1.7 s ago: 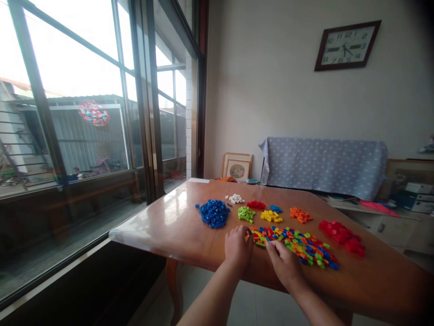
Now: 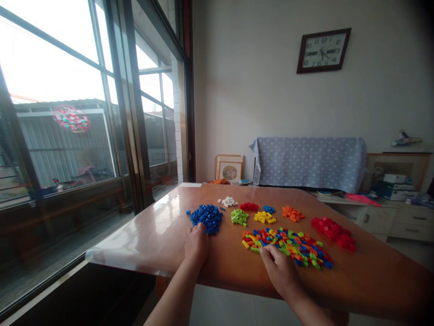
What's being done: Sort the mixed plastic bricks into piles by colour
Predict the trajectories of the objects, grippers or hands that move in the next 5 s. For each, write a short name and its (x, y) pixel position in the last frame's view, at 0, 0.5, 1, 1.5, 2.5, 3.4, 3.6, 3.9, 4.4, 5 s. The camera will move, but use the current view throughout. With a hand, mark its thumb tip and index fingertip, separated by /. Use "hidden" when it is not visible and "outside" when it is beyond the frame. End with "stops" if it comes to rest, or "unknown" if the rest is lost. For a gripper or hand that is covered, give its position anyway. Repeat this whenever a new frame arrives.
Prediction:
small blue brick: hidden hidden hidden hidden (267, 245) (279, 210) (276, 206) (272, 205) (272, 205) hidden
left hand: (204, 234)/(204, 231) (232, 241)/(233, 242) (253, 252)/(255, 251) (252, 250)/(252, 253) (252, 250)/(251, 252) (252, 249)/(252, 248) (251, 251)/(250, 248) unknown
right hand: (264, 249)/(265, 259) (282, 243)/(281, 238) (273, 246)/(271, 243) (269, 251)/(265, 249) (269, 249)/(269, 249) (282, 212)/(283, 215) (276, 207)/(279, 209) (271, 206)/(273, 205) (274, 203)/(274, 206) (285, 236)/(282, 236)

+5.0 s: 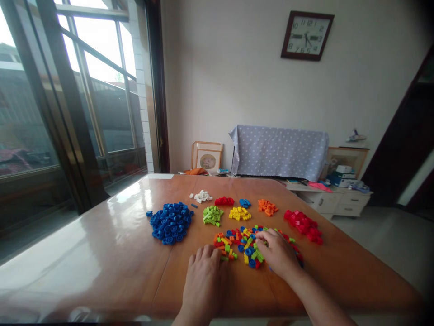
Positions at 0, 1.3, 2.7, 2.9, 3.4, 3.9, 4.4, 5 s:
small white brick: hidden hidden hidden hidden hidden hidden (250, 246) (207, 211)
left hand: (223, 261)/(224, 260) (223, 263)/(224, 261) (257, 261)/(257, 261) (262, 261)/(261, 256) (271, 259)/(265, 257) (268, 260)/(263, 255) (258, 251)/(255, 242) (212, 214)/(209, 211)
right hand: (261, 240)/(257, 240) (255, 252)/(253, 257) (274, 260)/(264, 251) (278, 258)/(268, 250) (279, 257)/(269, 251) (280, 257)/(270, 252) (278, 256)/(269, 252) (275, 256)/(267, 252)

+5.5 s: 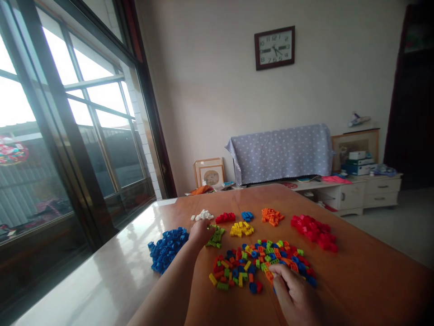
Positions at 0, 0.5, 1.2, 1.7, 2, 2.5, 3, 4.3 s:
yellow brick: (213, 279) (213, 279) (213, 279) hidden hidden hidden (215, 262) (247, 228)
left hand: (213, 229)/(210, 227) (212, 224)/(209, 224) (211, 232)/(210, 234) (208, 278)/(216, 274) (210, 285)/(215, 282) (212, 285)/(217, 287) (209, 286)/(216, 281) (213, 274)/(211, 281)
right hand: (277, 276)/(269, 273) (277, 276)/(270, 273) (278, 277)/(270, 273) (277, 279)/(270, 275) (276, 280)/(269, 275) (263, 283)/(255, 277) (223, 278)/(214, 273) (251, 234)/(247, 231)

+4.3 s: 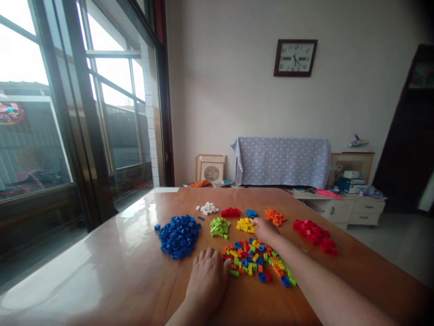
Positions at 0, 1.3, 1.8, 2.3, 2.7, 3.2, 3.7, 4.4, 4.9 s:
round blue plastic piece: hidden hidden hidden hidden (248, 246) (228, 258) (223, 252) (218, 256) (201, 247)
left hand: (229, 259)/(223, 265) (237, 275)/(224, 266) (236, 274)/(223, 265) (235, 273)/(222, 266) (233, 272)/(224, 263) (223, 268)/(227, 263) (221, 263)/(224, 256) (217, 261)/(221, 258) (201, 253)/(203, 244)
right hand: (257, 229)/(253, 226) (252, 247)/(246, 247) (253, 255)/(256, 257) (253, 248)/(257, 254) (248, 256)/(254, 258) (227, 261)/(227, 263) (226, 254)/(224, 263) (228, 254)/(225, 261) (233, 257)/(231, 267)

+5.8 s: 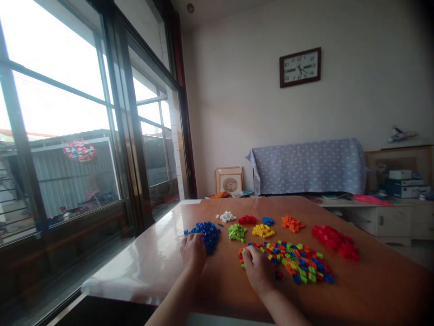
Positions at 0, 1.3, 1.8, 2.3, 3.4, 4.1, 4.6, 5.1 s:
round blue plastic piece: hidden hidden (256, 257) (201, 237) hidden hidden hidden hidden
round blue plastic piece: hidden hidden hidden hidden hidden hidden (253, 246) (202, 229)
left hand: (200, 240)/(203, 236) (277, 276)/(274, 274) (267, 269)/(266, 263) (204, 236)/(201, 235) (254, 258)/(258, 256) (265, 263)/(263, 261) (260, 257)/(260, 254) (206, 231)/(205, 230)
right hand: (247, 249)/(246, 259) (284, 245)/(277, 246) (281, 245)/(275, 249) (277, 247)/(274, 250) (275, 246)/(271, 251) (278, 245)/(274, 247) (277, 247)/(274, 248) (275, 249)/(274, 248)

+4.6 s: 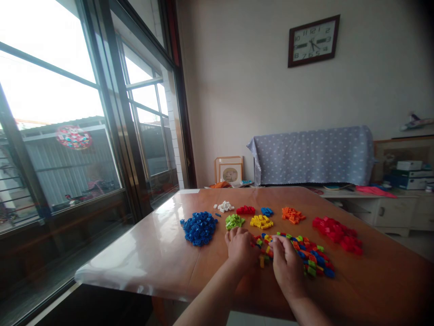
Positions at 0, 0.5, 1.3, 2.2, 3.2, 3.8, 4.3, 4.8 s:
round blue plastic piece: (250, 238) (197, 220) hidden hidden hidden hidden hidden hidden
round blue plastic piece: hidden hidden hidden (255, 251) (190, 221) (194, 224) hidden hidden
left hand: (256, 249)/(256, 246) (201, 222)/(200, 221) (215, 225)/(216, 224) (257, 257)/(259, 254) (192, 217)/(193, 218) (197, 220)/(198, 219) (244, 234)/(246, 233) (244, 235)/(245, 234)

